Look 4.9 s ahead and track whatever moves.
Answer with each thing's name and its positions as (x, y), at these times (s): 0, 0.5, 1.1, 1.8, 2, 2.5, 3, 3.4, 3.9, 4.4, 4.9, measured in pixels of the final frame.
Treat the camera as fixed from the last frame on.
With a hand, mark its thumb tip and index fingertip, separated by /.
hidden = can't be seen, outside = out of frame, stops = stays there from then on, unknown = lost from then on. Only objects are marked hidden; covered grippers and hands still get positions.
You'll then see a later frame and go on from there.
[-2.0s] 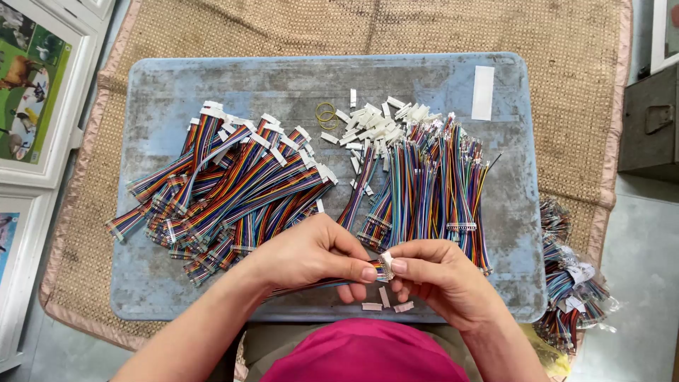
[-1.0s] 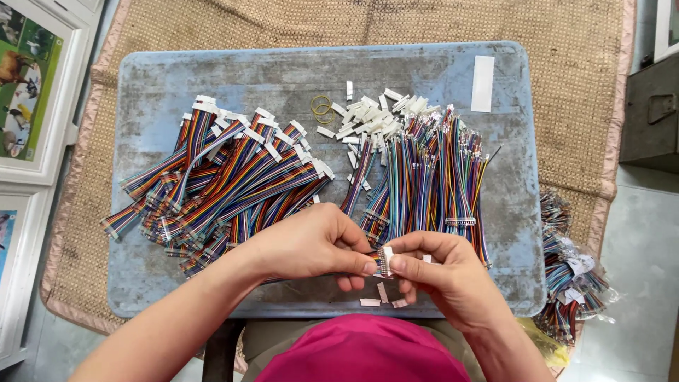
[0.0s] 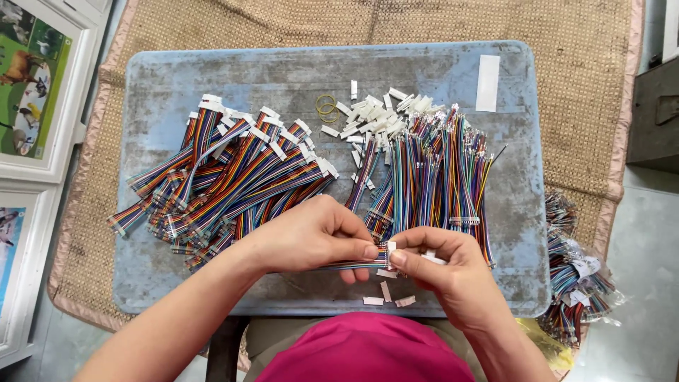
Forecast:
rainbow ribbon cable: (324, 266) (323, 275) (321, 278) (322, 277) (328, 271) (320, 279) (317, 281) (318, 281) (331, 272) (331, 267) (334, 273)
left hand: (377, 254)/(374, 270) (373, 248)/(369, 266) (363, 250)/(362, 265) (366, 247)/(356, 258) (379, 239)/(378, 254) (356, 253)/(346, 261) (358, 257)/(343, 262) (363, 255)/(338, 255) (376, 251)/(370, 250) (373, 242)/(373, 254) (373, 254)/(369, 263)

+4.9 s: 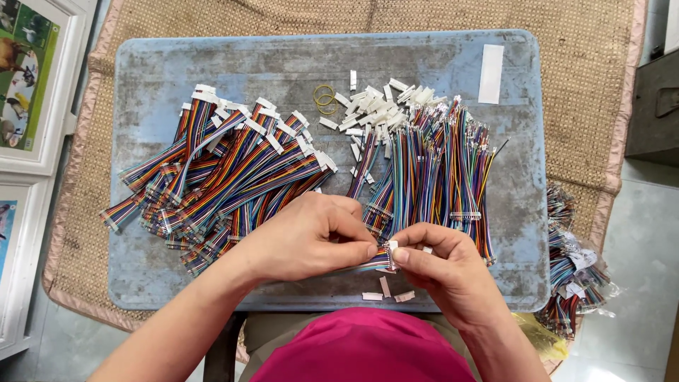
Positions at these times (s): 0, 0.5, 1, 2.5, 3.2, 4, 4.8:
rainbow ribbon cable: (333, 270) (333, 244) (332, 243) (216, 197) stops
white plastic connector: (394, 253) (392, 249) (388, 245) (272, 169) stops
rainbow ribbon cable: (362, 170) (362, 170) (362, 170) (356, 182) (375, 173) (342, 242) (351, 253)
left hand: (373, 251)/(370, 260) (373, 249)/(356, 256) (373, 253)/(352, 265) (344, 204)/(337, 193) (379, 230)/(395, 218) (381, 200)/(388, 210) (391, 227)/(395, 241)
right hand: (395, 255)/(393, 249) (392, 252)/(392, 246) (389, 248)/(390, 241) (412, 204)/(398, 200) (377, 239)/(367, 242) (398, 253)/(380, 249) (416, 205)/(381, 218)

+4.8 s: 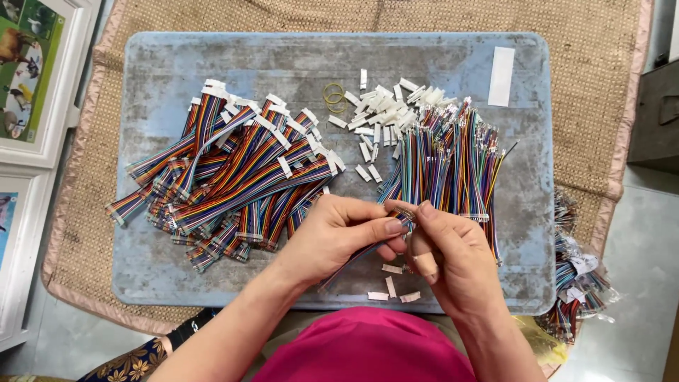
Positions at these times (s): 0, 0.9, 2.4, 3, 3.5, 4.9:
rainbow ribbon cable: (363, 253) (342, 257) (332, 263) (326, 261) (321, 265) (339, 249)
white plastic connector: hidden (393, 243) (395, 257) (386, 253) (381, 260) (386, 244)
left hand: (401, 227)/(404, 241) (388, 259)/(393, 270) (382, 270)/(374, 280) (377, 261)/(367, 275) (368, 267)/(350, 285) (371, 250)/(347, 262)
right hand: (426, 206)/(389, 218) (397, 254)/(388, 242) (400, 260)/(388, 251) (388, 260)/(388, 250) (380, 266)/(379, 264) (386, 249)/(387, 245)

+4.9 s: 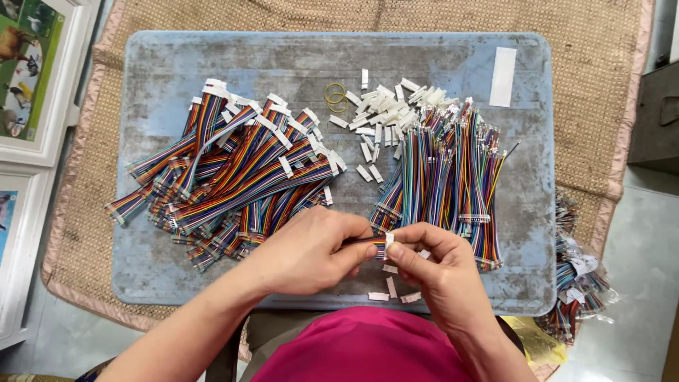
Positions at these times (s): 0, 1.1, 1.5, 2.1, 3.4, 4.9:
rainbow ribbon cable: (342, 248) (253, 181) stops
white plastic connector: (389, 244) (326, 173) (304, 147) stops
rainbow ribbon cable: (471, 170) (471, 170) (482, 180) (461, 189) (378, 280) (365, 284)
left hand: (374, 249)/(350, 262) (321, 177)/(319, 144) (422, 249)/(430, 241) (429, 256)/(447, 238) (418, 255)/(412, 269) (412, 253)/(411, 270)
right hand: (389, 249)/(390, 244) (486, 232)/(497, 239) (496, 232)/(497, 240) (414, 266)/(408, 288) (419, 222)/(400, 227) (421, 224)/(403, 232)

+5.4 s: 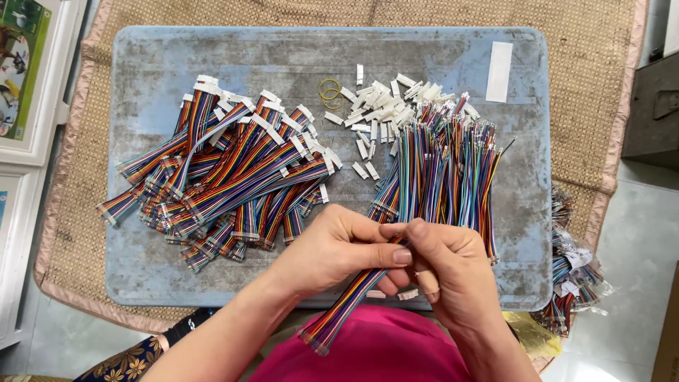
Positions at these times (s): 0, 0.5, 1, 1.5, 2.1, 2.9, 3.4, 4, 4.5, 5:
rainbow ribbon cable: (353, 294) (347, 266) (342, 259) (342, 256) (328, 264) (329, 261) (329, 262) (329, 270) (330, 269) (335, 267)
white plastic connector: hidden hidden (414, 224) (405, 230) (402, 249) (405, 251) (406, 256) (399, 256) stops
left hand: (407, 258)/(412, 267) (396, 231)/(401, 241) (384, 218)/(397, 225) (383, 215)/(394, 227) (389, 260)/(383, 271) (389, 258)/(380, 274) (389, 261)/(382, 276) (391, 264)/(375, 277) (385, 256)/(369, 276) (384, 241)/(376, 259)
right hand: (418, 223)/(387, 235) (425, 213)/(408, 189) (412, 233)/(402, 210) (405, 238)/(400, 212) (410, 256)/(397, 239) (413, 259)/(401, 242) (414, 264)/(406, 249) (397, 265)/(396, 258) (395, 262)/(396, 255) (400, 261)/(398, 253)

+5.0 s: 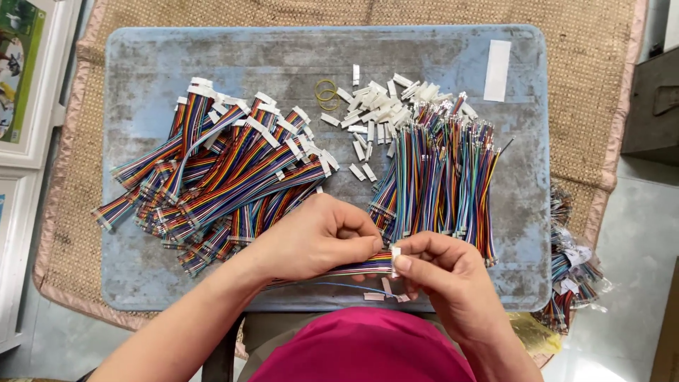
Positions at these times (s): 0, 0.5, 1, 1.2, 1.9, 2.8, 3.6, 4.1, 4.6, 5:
rainbow ribbon cable: (331, 273) (331, 267) (345, 246) (348, 245) (354, 238) (341, 241) (232, 195) stops
white plastic connector: (396, 260) (393, 254) (391, 247) (390, 248) (402, 237) (395, 238) (250, 138) stops
white plastic connector: (373, 296) (373, 296) (373, 296) (373, 296) (373, 296) (373, 296) (375, 305) (398, 294) (423, 282) (444, 273)
white plastic connector: (386, 286) (386, 286) (386, 286) (386, 286) (386, 286) (386, 286) hidden hidden hidden (454, 265)
white plastic connector: (404, 297) (404, 297) (404, 297) (404, 297) (404, 297) (404, 297) hidden hidden hidden (452, 267)
white plastic connector: (387, 269) (387, 269) (387, 269) (387, 269) (387, 269) (387, 269) hidden hidden (388, 264) (438, 254)
left hand: (381, 245)/(373, 263) (376, 253)/(360, 273) (376, 250)/(355, 263) (382, 249)/(356, 264) (385, 270)/(386, 270) (378, 249)/(372, 252) (291, 192)/(282, 175) (418, 260)/(412, 236) (388, 291)/(387, 254) (440, 264)/(441, 246)
right hand: (398, 264)/(396, 256) (390, 261)/(392, 254) (390, 253)/(392, 247) (390, 254)/(393, 246) (407, 240)/(402, 231) (405, 248)/(398, 236) (396, 311)/(380, 293) (380, 296)/(388, 286) (396, 276)/(394, 269) (440, 225)/(429, 239)

